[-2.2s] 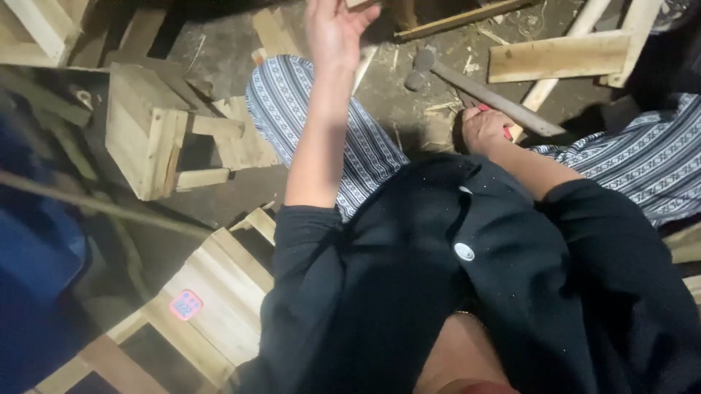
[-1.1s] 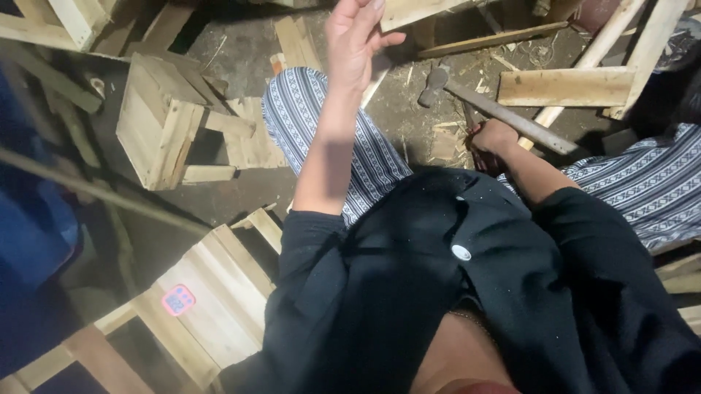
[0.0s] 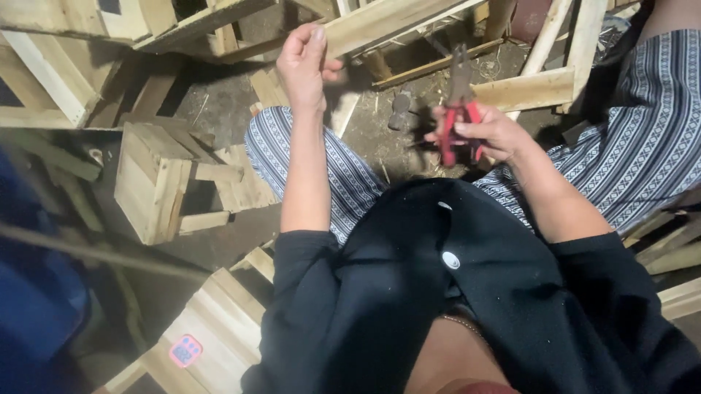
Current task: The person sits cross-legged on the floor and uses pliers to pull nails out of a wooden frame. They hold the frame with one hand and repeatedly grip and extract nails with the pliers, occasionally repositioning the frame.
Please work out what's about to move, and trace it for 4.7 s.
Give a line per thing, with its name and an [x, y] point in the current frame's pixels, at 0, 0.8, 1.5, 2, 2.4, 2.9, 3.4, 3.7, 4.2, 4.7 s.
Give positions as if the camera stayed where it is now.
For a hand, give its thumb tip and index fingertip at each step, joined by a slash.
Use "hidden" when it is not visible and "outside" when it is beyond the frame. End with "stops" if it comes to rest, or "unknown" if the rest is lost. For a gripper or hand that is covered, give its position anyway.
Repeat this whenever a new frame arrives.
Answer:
red-handled pliers: [460, 104] [553, 21] [550, 18] [540, 12] [519, 5] [523, 3] [531, 5] [512, 12] outside [493, 24]
wooden slat with nails: [400, 15] [414, 16] [427, 35] [419, 37] [439, 106] [428, 91] stops
left hand: [319, 35]/[318, 23] [315, 39]/[318, 42] [337, 77]/[333, 63] [344, 79]/[313, 25] [394, 126]/[419, 102] [437, 78]/[443, 70] [437, 71]/[438, 76] [438, 69]/[442, 73] [440, 71]/[443, 76] [438, 72]/[440, 78]
right hand: [458, 131]/[440, 111] [539, 33]/[543, 6] [536, 16]/outside [524, 16]/outside [502, 29]/outside [506, 19]/outside [518, 49]/outside [514, 52]/outside [529, 21]/[550, 18] [524, 59]/[506, 8]

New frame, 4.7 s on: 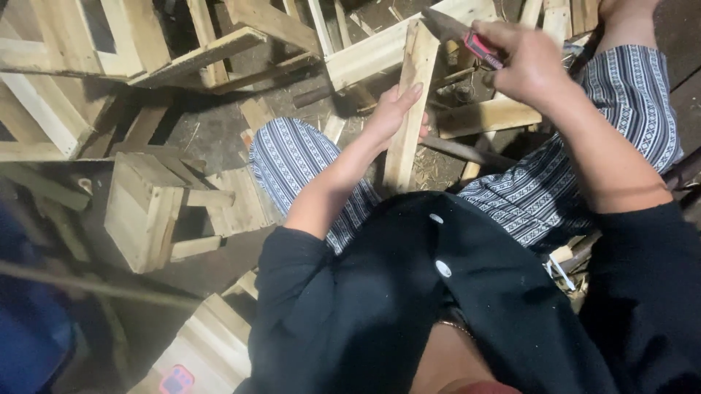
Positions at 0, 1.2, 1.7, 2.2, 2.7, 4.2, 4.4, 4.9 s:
red-handled pliers: [469, 39] [534, 21] [520, 76] [479, 84] [489, 108] [486, 92] [487, 96] [484, 99]
wooden slat with nails: [411, 105] [419, 102] [407, 105] [380, 99] [381, 97] [384, 104] [382, 94] [376, 77]
left hand: [418, 87]/[421, 92] [426, 85]/[431, 87] [416, 91]/[423, 92] [388, 90]/[374, 58] [396, 113]/[379, 56] [384, 103]/[399, 79] [398, 104]/[390, 61] [385, 90]/[394, 47]
right hand: [500, 72]/[478, 25] [516, 65]/outside [494, 94]/[527, 72] [478, 120]/[491, 84] [434, 140]/[436, 135] [467, 109]/[492, 84] [477, 116]/[496, 85] [489, 115]/[495, 105]

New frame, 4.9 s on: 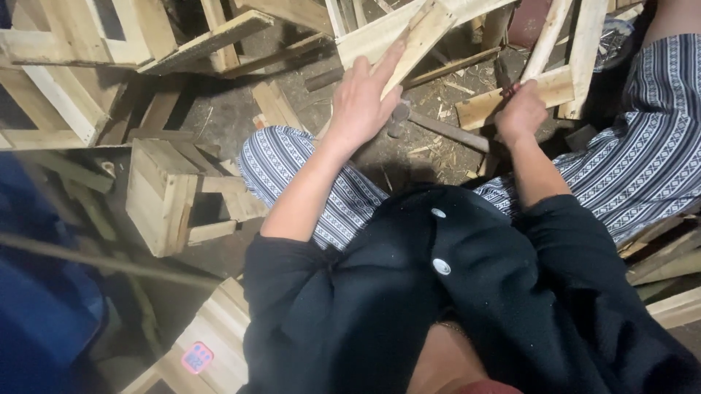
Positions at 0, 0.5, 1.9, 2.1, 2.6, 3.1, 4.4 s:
red-handled pliers: [508, 88] [497, 95] outside [471, 12] [479, 8] outside [601, 131]
wooden slat with nails: [386, 71] [376, 59] [369, 56] [368, 57] [366, 62] [363, 58] [488, 122]
left hand: [395, 84]/[403, 40] [389, 67]/[398, 29] [382, 67]/[390, 30] [380, 66]/[390, 31] [381, 68]/[388, 33] [377, 66]/[384, 31] [473, 140]/[470, 110]
right hand: [512, 104]/[520, 94] [485, 121]/[499, 121] [510, 19]/[516, 3] [507, 33]/outside [507, 38]/outside [515, 28]/outside [642, 119]/[617, 121]

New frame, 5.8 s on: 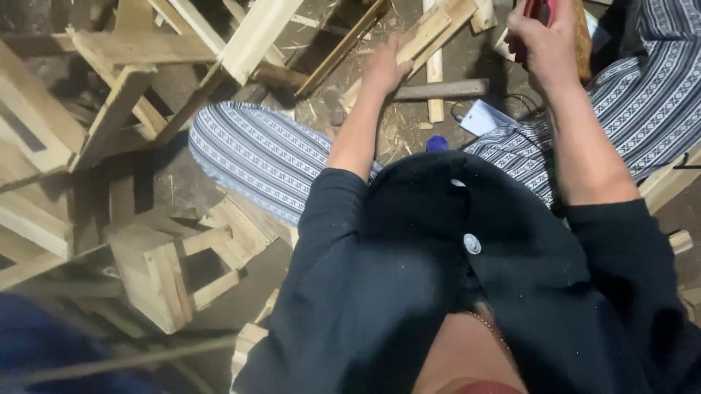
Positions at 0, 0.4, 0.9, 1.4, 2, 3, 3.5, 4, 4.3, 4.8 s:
red-handled pliers: [537, 11] [478, 21] [470, 25] [464, 26] outside outside [452, 29] [445, 43] [443, 45] [441, 54]
wooden slat with nails: [407, 53] [406, 56] [409, 52] [413, 48] [414, 39] [367, 41] [365, 43] [359, 48] [357, 49] [351, 53]
left hand: [410, 63]/[398, 41] [413, 66]/[404, 28] [412, 64]/[404, 28] [410, 65]/[401, 32] [408, 63]/[399, 28] [345, 27]/[386, 40] [347, 36]/[374, 43] [345, 43]/[366, 55] [344, 44]/[366, 54] [340, 56]/[350, 65]
right hand: [517, 21]/outside [476, 47]/[493, 15] [486, 49]/[494, 21] [482, 50]/[489, 29] [487, 30]/outside [497, 37]/outside [464, 74]/[461, 46] [458, 88]/[447, 52] [462, 90]/[449, 55] [459, 94]/[446, 66]

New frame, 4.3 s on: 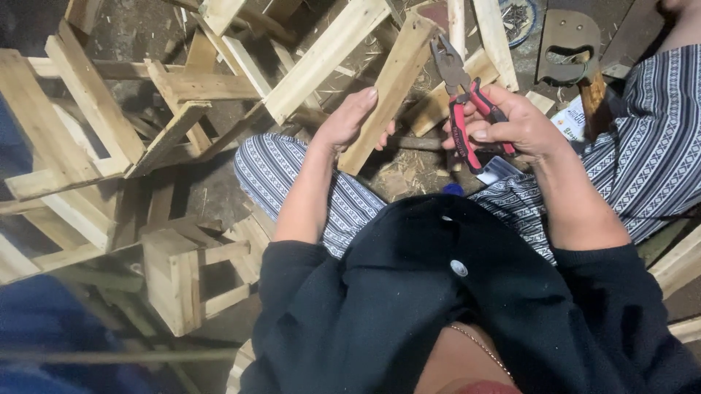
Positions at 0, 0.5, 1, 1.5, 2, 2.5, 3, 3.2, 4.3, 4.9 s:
red-handled pliers: [461, 96] [459, 103] [460, 105] [452, 108] [449, 103] [462, 96] [452, 108] [450, 111] [449, 111] [450, 118]
wooden slat with nails: [387, 94] [381, 97] [379, 100] [378, 99] [382, 94] [383, 96] [384, 99] [385, 101] [380, 103] [381, 107]
left hand: [376, 89]/[394, 99] [371, 98]/[379, 107] [370, 102]/[382, 109] [370, 99]/[381, 118] [367, 91]/[385, 107] [370, 94]/[385, 103] [370, 93]/[383, 114] [374, 96]/[384, 115] [368, 97]/[379, 116] [379, 110]/[372, 134]
right hand: [476, 135]/[467, 105] [474, 138]/[463, 114] [473, 135]/[461, 106] [456, 131]/[439, 130] [446, 126]/[450, 122] [456, 125]/[462, 123] [456, 138]/[441, 122] [455, 139]/[438, 126] [454, 136]/[440, 131] [443, 138]/[443, 143]

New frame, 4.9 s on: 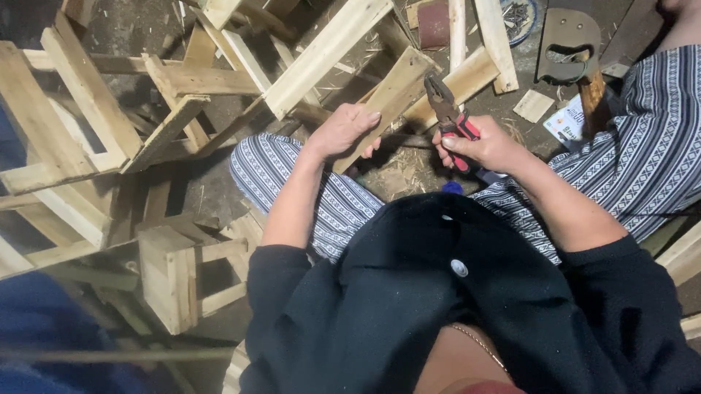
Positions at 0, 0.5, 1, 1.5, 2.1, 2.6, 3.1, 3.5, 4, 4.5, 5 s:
red-handled pliers: [450, 119] [453, 115] [455, 110] [447, 118] [448, 117] [444, 123] [376, 127] [356, 143] [356, 155] [401, 132] [386, 152]
wooden slat with nails: [381, 108] [382, 106] [381, 102] [384, 109] [382, 110] [376, 110] [287, 120] [275, 146] [290, 146] stops
left hand: [379, 111]/[371, 135] [378, 106]/[381, 125] [377, 101]/[376, 122] [381, 109]/[378, 131] [379, 112]/[374, 135] [372, 113]/[369, 132] [283, 117]/[279, 94] [318, 125]/[292, 92] [339, 129]/[315, 93] [314, 145]/[318, 100] [320, 140]/[318, 100]
right hand: [443, 140]/[443, 145] [453, 136]/[456, 132] [450, 138]/[452, 131] [445, 145]/[432, 130] [449, 146]/[432, 137] [443, 146]/[429, 144] [378, 150]/[372, 151] [358, 163]/[355, 166] [361, 174]/[362, 177] [410, 156]/[411, 157] [400, 177]/[380, 172]

